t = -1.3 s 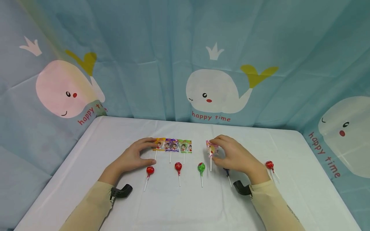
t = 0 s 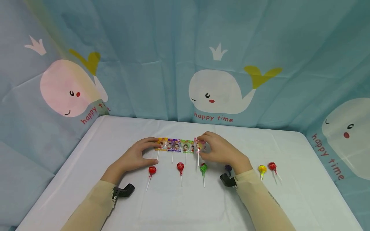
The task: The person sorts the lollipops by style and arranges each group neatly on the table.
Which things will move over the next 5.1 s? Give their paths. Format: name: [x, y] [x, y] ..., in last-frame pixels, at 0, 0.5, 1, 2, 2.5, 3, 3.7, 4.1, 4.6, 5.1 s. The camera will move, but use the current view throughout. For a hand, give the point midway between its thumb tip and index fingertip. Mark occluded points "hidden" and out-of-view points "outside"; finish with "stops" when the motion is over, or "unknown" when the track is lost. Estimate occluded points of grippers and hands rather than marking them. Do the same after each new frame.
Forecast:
right hand: [196, 148] [194, 149] [195, 148] [194, 149] [193, 148] [195, 147] [200, 151] [202, 154] [201, 158] [197, 161]

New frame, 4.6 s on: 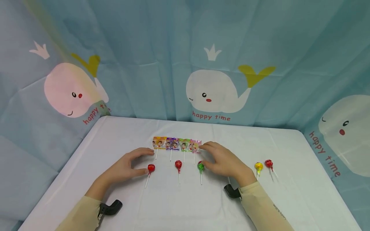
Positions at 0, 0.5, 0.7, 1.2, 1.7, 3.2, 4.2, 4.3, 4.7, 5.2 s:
round red lollipop: [151, 169] [151, 169] [151, 169] [151, 169] [151, 169] [149, 162] stops
left hand: [147, 164] [148, 177] [147, 176] [145, 178] [147, 178] [145, 169] stops
right hand: [198, 156] [194, 159] [194, 160] [194, 160] [196, 159] [191, 162] [176, 167] [175, 168] [173, 171] [173, 174]

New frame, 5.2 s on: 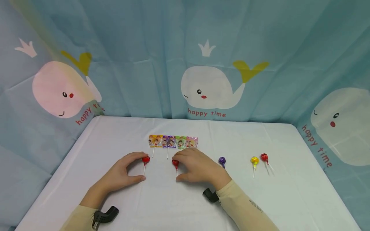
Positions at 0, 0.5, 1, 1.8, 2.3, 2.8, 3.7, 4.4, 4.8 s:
round red lollipop: [176, 164] [175, 164] [175, 165] [172, 163] [164, 160] [158, 160] stops
right hand: [171, 172] [170, 173] [169, 172] [166, 170] [158, 166] [151, 168] [149, 169] [149, 169] [152, 169]

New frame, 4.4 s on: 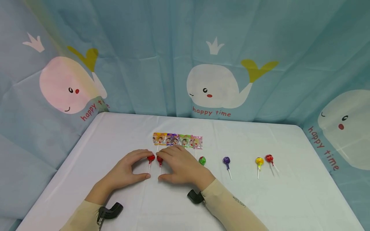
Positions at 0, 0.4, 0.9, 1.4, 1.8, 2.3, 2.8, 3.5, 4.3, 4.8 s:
right hand: [153, 167] [157, 167] [162, 166] [173, 165] [181, 166] [189, 168] [196, 170] [195, 170] stops

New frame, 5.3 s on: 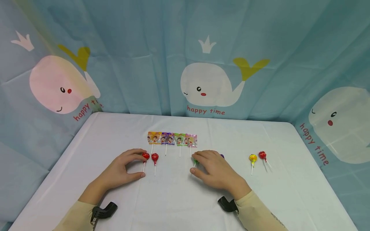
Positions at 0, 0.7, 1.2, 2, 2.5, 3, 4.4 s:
round green lollipop: [197, 162] [197, 162] [196, 163] [191, 160] [186, 159] [178, 159] [164, 161]
right hand: [188, 164] [189, 167] [188, 167] [183, 165] [178, 165] [171, 165] [155, 167]

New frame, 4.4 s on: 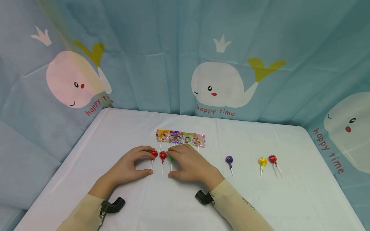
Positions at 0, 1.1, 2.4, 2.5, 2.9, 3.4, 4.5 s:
right hand: [163, 165] [163, 166] [172, 164] [173, 164] [176, 165] [182, 165] [193, 165]

